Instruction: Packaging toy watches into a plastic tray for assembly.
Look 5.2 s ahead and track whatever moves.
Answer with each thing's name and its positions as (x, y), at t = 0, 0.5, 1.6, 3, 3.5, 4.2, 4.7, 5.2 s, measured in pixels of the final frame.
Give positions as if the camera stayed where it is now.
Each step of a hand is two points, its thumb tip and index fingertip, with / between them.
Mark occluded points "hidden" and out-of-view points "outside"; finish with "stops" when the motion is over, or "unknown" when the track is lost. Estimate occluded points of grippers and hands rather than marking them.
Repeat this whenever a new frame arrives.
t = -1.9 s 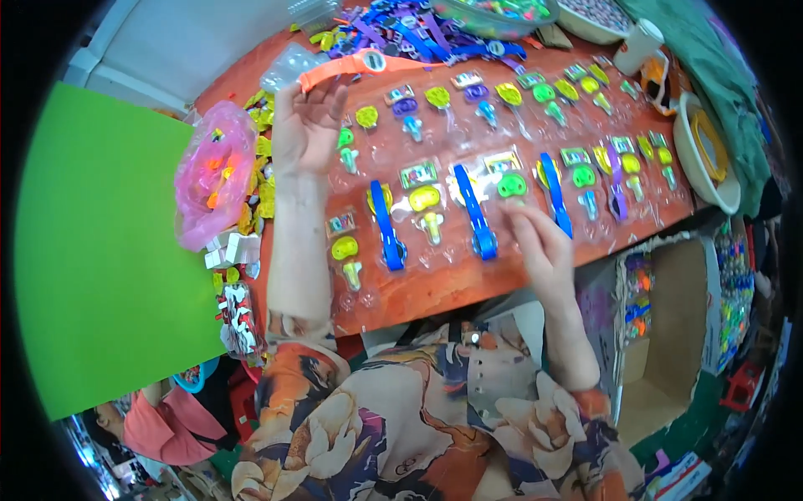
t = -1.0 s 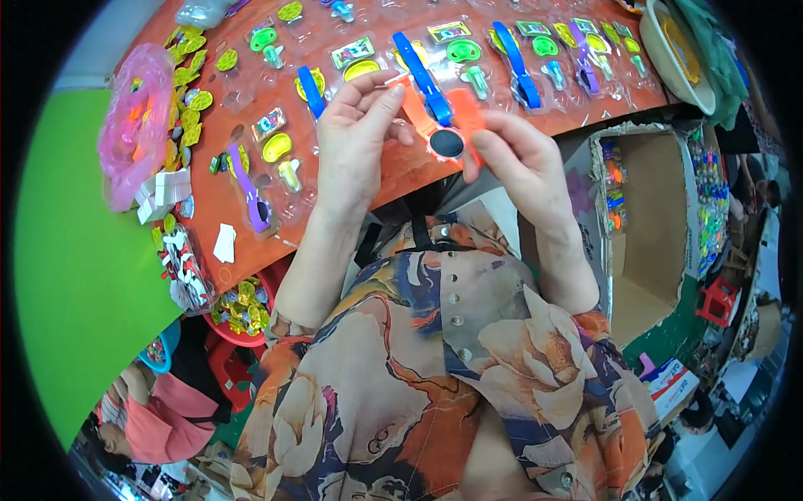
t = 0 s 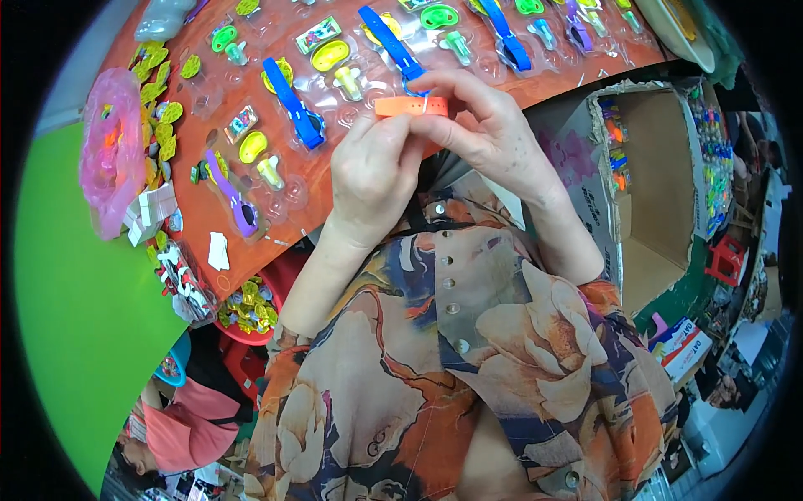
orange toy watch: (412, 109) (431, 103) (543, 57) (617, 3) (610, 2) stops
purple toy watch: hidden hidden hidden hidden hidden hidden outside (376, 69)
left hand: (411, 133)/(412, 117) (426, 116)/(410, 85) (545, 78)/(531, 68) (475, 135)/(480, 121) outside outside outside (321, 49)/(351, 35)
right hand: (418, 123)/(418, 91) (457, 108)/(448, 87) (543, 100)/(561, 68) (620, 29)/(622, 26) (654, 39)/(650, 31) (616, 64)/(607, 50) (431, 2)/outside (466, 52)/(445, 21)

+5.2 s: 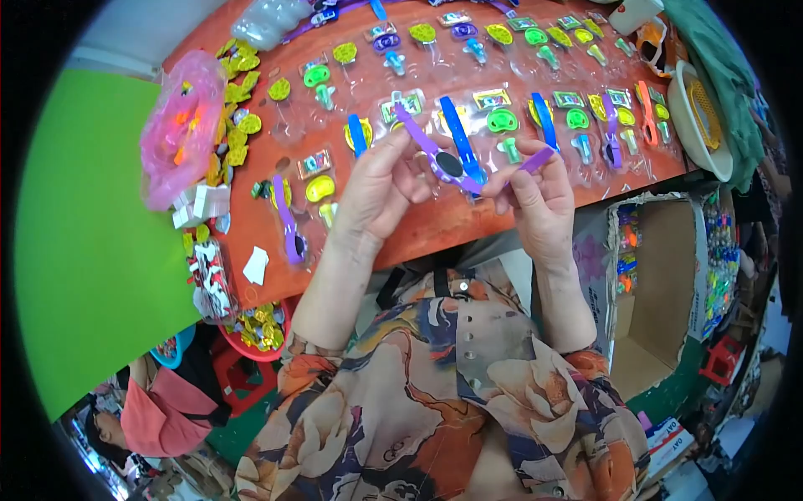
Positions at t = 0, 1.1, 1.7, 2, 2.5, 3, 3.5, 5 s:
purple toy watch: (448, 165) (424, 208) (430, 208) (428, 188) (348, 170) (268, 122) (261, 99) (279, 115)
left hand: (408, 133)/(432, 126) (406, 177)/(412, 162) (410, 198)/(417, 176) (417, 186)/(416, 172) (366, 180)/(352, 165) (286, 141)/(278, 133) (297, 142)/(296, 137) (293, 81)/(289, 64)
right hand: (520, 171)/(510, 138) (438, 177)/(421, 193) (438, 177)/(433, 193) (438, 172)/(427, 159) (403, 118)/(386, 118) (285, 105)/(290, 102) (289, 108)/(283, 77) (339, 155)/(324, 120)

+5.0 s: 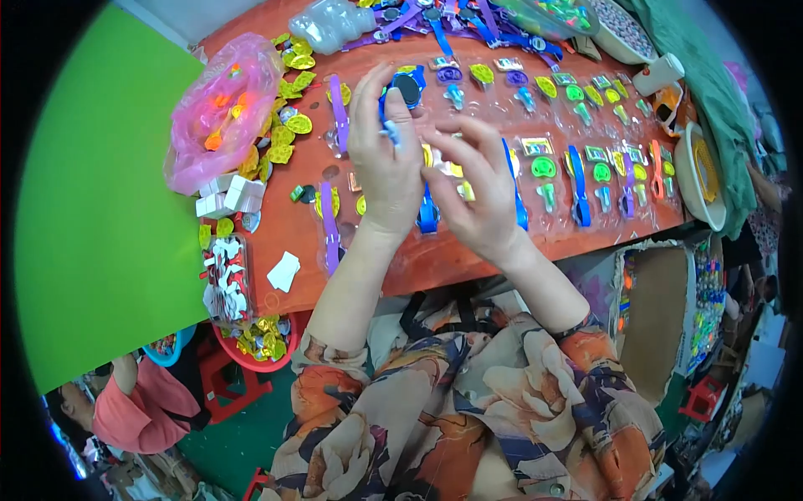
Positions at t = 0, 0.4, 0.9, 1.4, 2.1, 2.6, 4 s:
blue toy watch: (403, 93) (425, 151) (455, 199) (468, 211) (469, 190) (453, 142) (408, 84)
left hand: (395, 93)/(387, 74) (390, 125)/(404, 111) (431, 150)/(452, 152) (452, 183)/(466, 179) (456, 201)/(461, 176) (440, 149)/(429, 134) (436, 131)/(424, 115)
right hand: (424, 175)/(425, 139) (497, 136)/(478, 112) (485, 238)/(476, 224) (479, 193)/(460, 206) (485, 182)/(469, 166) (458, 131)/(449, 134) (391, 37)/(392, 34)

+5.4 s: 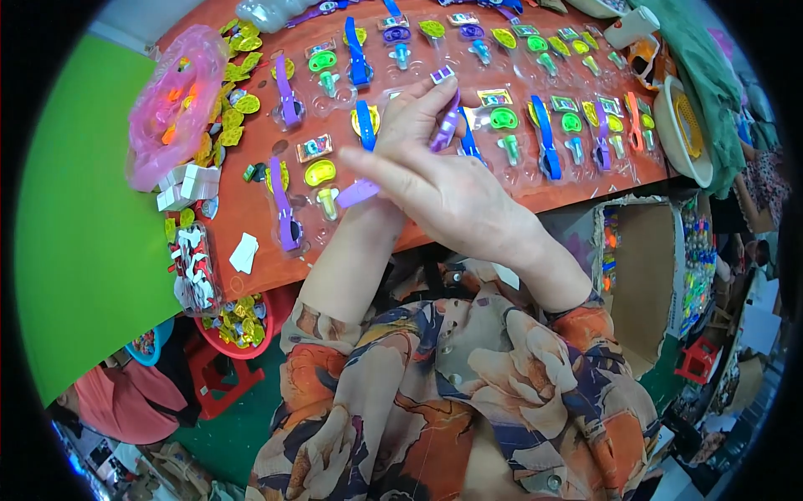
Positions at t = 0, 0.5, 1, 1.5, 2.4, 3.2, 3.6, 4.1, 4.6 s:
purple toy watch: (444, 130) (442, 135) (433, 142) (429, 146) (436, 137) (441, 47) stops
purple toy watch: hidden hidden hidden hidden hidden hidden hidden (305, 20) outside
left hand: (452, 78)/(467, 95) (419, 98)/(427, 90) (416, 115)/(422, 105) (413, 128)/(416, 119) (426, 153)/(426, 130) (445, 76)/(445, 66) (387, 40)/(393, 32) outside outside
right hand: (405, 197)/(357, 175) (453, 123)/(446, 122) (440, 125)/(433, 137) (439, 128)/(428, 133) (470, 115)/(455, 103) (453, 52)/(456, 46) (456, 61)/(460, 58) (457, 71)/(455, 67) (462, 35)/(464, 21)

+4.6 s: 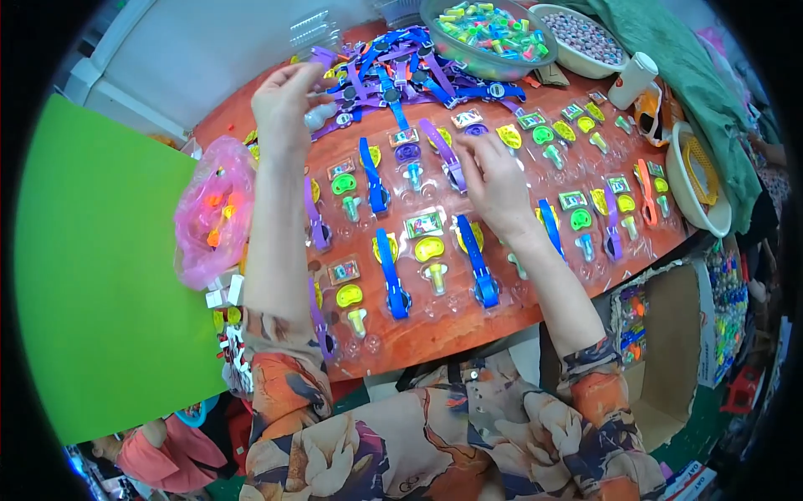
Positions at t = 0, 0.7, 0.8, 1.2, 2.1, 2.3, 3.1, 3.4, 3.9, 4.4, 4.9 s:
purple toy watch: (319, 60) (458, 329) (483, 335) (454, 328) (455, 311) (461, 293) (523, 218) (541, 165) (521, 153) stops
left hand: (316, 70)/(317, 70) (438, 336)/(433, 311) (437, 342)/(433, 311) (431, 285)/(455, 293) (441, 299)/(442, 278) (446, 311)/(450, 298) (528, 249)/(527, 241) (528, 176)/(522, 177) (506, 196)/(502, 189) (341, 120)/(339, 119) (307, 116)/(311, 115)
right hand: (459, 158)/(459, 142) (508, 299)/(467, 296) (543, 293)/(510, 284) (471, 356)/(462, 353) (460, 309)/(447, 311) (460, 295)/(449, 286) (552, 222)/(545, 211) (541, 191)/(551, 173) (532, 176)/(533, 171) (559, 214)/(552, 203) (542, 216)/(536, 204)

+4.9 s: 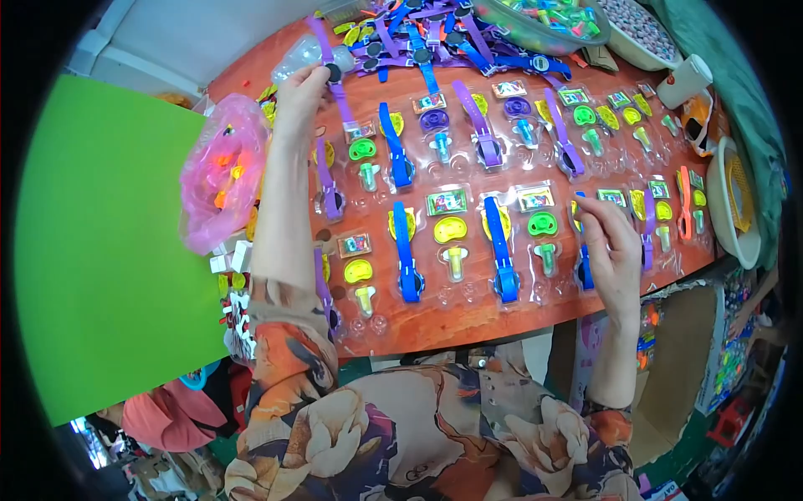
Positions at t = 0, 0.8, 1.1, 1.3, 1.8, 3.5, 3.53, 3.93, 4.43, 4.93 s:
purple toy watch: (333, 74) (505, 275) (481, 276) (482, 273) (484, 283) (619, 133) (616, 130) (610, 122) stops
blue toy watch: (422, 56) (422, 56) (422, 56) (422, 56) (422, 56) (422, 56) (422, 56) (406, 57) (352, 40) (477, 131)
left hand: (321, 72)/(327, 71) (471, 253)/(492, 271) (463, 229)/(480, 224) (469, 242)/(480, 225) (468, 266)/(475, 247) (580, 168)/(582, 149) (573, 162)/(575, 142) (408, 55)/(392, 53) (352, 31)/(350, 35) (478, 141)/(500, 140)
right hand: (581, 216)/(576, 200) (515, 336)/(515, 326) (502, 290)/(494, 277) (493, 279)/(484, 271) (498, 272)/(481, 269) (624, 152)/(631, 143) (625, 152)/(632, 144) (630, 156)/(628, 152) (638, 168)/(623, 146) (606, 195)/(604, 167)

